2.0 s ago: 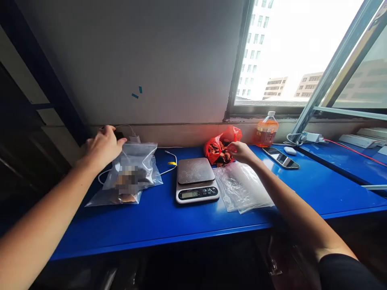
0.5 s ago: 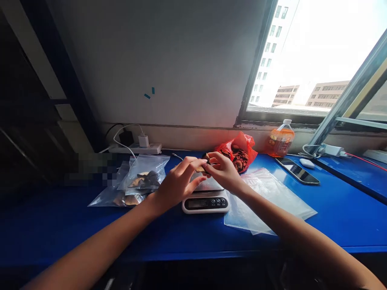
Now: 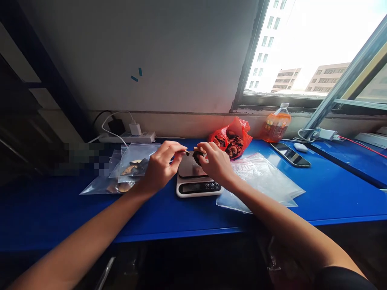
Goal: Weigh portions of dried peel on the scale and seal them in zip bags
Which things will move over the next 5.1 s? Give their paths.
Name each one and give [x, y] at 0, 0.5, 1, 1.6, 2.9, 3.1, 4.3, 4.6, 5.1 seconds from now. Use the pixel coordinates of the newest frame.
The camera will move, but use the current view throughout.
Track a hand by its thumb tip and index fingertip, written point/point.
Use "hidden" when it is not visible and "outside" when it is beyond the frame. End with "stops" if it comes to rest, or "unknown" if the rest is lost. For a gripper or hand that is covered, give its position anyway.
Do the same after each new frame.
small dark peel sliver: [186, 152] [174, 153] [174, 155] [178, 153] [171, 136] [231, 140] hidden hidden hidden
left hand: [180, 153]/[185, 151] [172, 153]/[177, 151] [175, 154]/[176, 153] [175, 153]/[175, 151] [170, 144]/[170, 141] [221, 140]/[223, 141] [225, 147]/[225, 143] [228, 146]/[227, 141] [230, 140]/[227, 138]
right hand: [198, 156]/[196, 148] [199, 161]/[200, 148] [205, 154]/[201, 155] [216, 147]/[213, 151] [241, 136]/[236, 135] [238, 149]/[232, 150] [235, 157]/[232, 158] [234, 155]/[231, 149] [233, 154]/[231, 151]

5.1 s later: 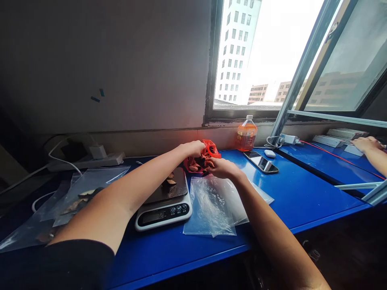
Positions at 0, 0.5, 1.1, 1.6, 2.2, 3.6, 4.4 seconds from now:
dark flat peel piece: hidden [142, 157] [144, 186] [151, 190] [151, 190] [153, 188] [158, 187]
left hand: [205, 156]/[203, 153] [144, 152]/[143, 148] [139, 185]/[145, 178] [139, 179]/[141, 177] [140, 183]/[141, 186] [149, 195]/[155, 194] [150, 176]/[155, 174]
right hand: [208, 171]/[207, 167] [207, 171]/[209, 172] [205, 174]/[206, 175] [204, 175]/[205, 175] [207, 183]/[203, 179] [207, 183]/[209, 187] [206, 181]/[205, 185]

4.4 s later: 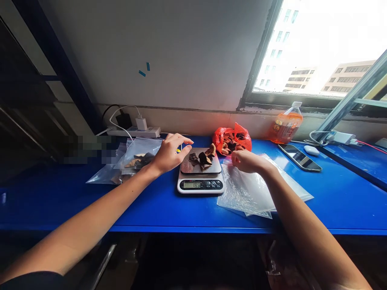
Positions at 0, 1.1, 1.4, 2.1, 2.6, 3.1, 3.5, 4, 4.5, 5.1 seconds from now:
left hand: [189, 147]/[192, 147] [183, 144]/[185, 146] [181, 148]/[183, 150] [185, 154]/[187, 155] [192, 156]/[192, 157] [179, 149]/[180, 153] [178, 152]/[180, 153] stops
right hand: [235, 163]/[233, 166] [230, 165]/[230, 166] [230, 166]/[228, 161] [232, 166]/[227, 158] [231, 165]/[224, 161] [234, 149]/[228, 149] [240, 151]/[237, 152] [240, 156]/[236, 150] [237, 149]/[235, 149] [241, 141]/[242, 144]

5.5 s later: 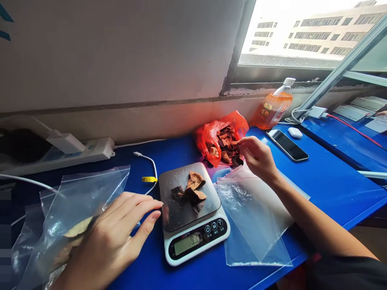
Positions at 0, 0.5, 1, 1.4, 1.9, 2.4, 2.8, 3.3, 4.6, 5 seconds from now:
dark flat peel piece: [178, 193] [178, 193] [178, 193] [178, 193] [178, 193] [178, 193] [178, 193] [178, 193] [180, 196] [139, 187]
small tan peel piece: [235, 143] [181, 220] [170, 200] [175, 203] [178, 211] [178, 211] [178, 211] [178, 211] [182, 206] [148, 192]
empty clear zip bag: [252, 222] [252, 222] [252, 222] [252, 222] [252, 222] [253, 217] [252, 214] [253, 212] [257, 214] [256, 214]
left hand: [156, 211]/[162, 207] [171, 223]/[174, 216] [165, 200]/[170, 194] [175, 197]/[178, 200] [157, 193]/[160, 194] [159, 195]/[162, 195] [161, 199]/[165, 198] [165, 203]/[169, 203] [180, 202]/[176, 203] [152, 192]/[149, 182]
right hand: [239, 146]/[239, 145] [196, 224]/[186, 230] [210, 202]/[202, 200] [225, 198]/[219, 199] [240, 184]/[238, 179] [238, 182]/[239, 183] [240, 176]/[239, 182] [243, 175]/[241, 182] [240, 177]/[241, 183] [240, 178]/[241, 183]

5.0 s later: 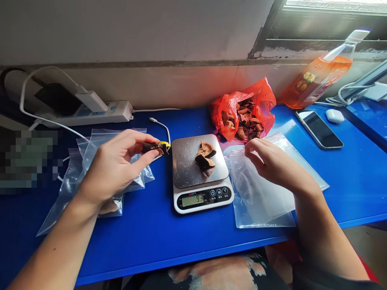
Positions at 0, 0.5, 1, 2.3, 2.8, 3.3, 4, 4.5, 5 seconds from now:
dark flat peel piece: [151, 147] [153, 148] [162, 153] [179, 159] [180, 159] [70, 117] [101, 117] [155, 145] [181, 162]
small tan peel piece: [158, 151] [156, 154] [164, 160] [179, 169] [181, 167] [84, 126] [105, 128] [152, 154] [176, 170]
empty clear zip bag: [260, 190] [260, 190] [257, 192] [260, 194] [261, 192] [261, 192] [267, 184] [263, 190] [264, 195]
left hand: [162, 152]/[160, 144] [157, 151]/[159, 141] [162, 156]/[169, 142] [171, 161]/[175, 153] [171, 161]/[173, 154] [83, 129]/[63, 110] [102, 132]/[86, 115] [150, 151]/[150, 142] [175, 160]/[174, 154]
right hand: [251, 155]/[251, 160] [247, 157]/[247, 161] [246, 157]/[247, 161] [250, 159]/[248, 163] [260, 159]/[256, 162] [253, 157]/[254, 150] [252, 160]/[255, 144] [247, 159]/[248, 143] [247, 161]/[245, 147]

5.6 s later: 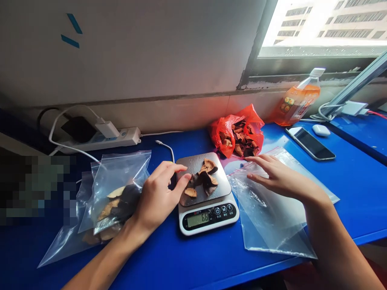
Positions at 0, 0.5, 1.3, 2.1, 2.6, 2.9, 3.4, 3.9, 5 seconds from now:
dark flat peel piece: [193, 180] [193, 180] [193, 180] [193, 180] [194, 187] [195, 186] [178, 175] [185, 183] [152, 172]
small dark peel chip: hidden hidden hidden [245, 145] [245, 140] [234, 151] [229, 154] [221, 179] [213, 177]
left hand: [186, 175]/[186, 174] [166, 174]/[169, 175] [161, 174]/[166, 175] [188, 190]/[187, 178] [186, 185]/[187, 190] [192, 191]/[194, 184] [175, 179]/[173, 179] [177, 193]/[175, 200] [155, 173]/[155, 162]
right hand: [247, 176]/[244, 163] [246, 146]/[243, 152] [246, 148]/[244, 146] [244, 149]/[243, 147] [246, 142]/[244, 139] [237, 149]/[233, 150] [229, 160]/[224, 154] [226, 183]/[227, 181] [226, 183]/[215, 182]

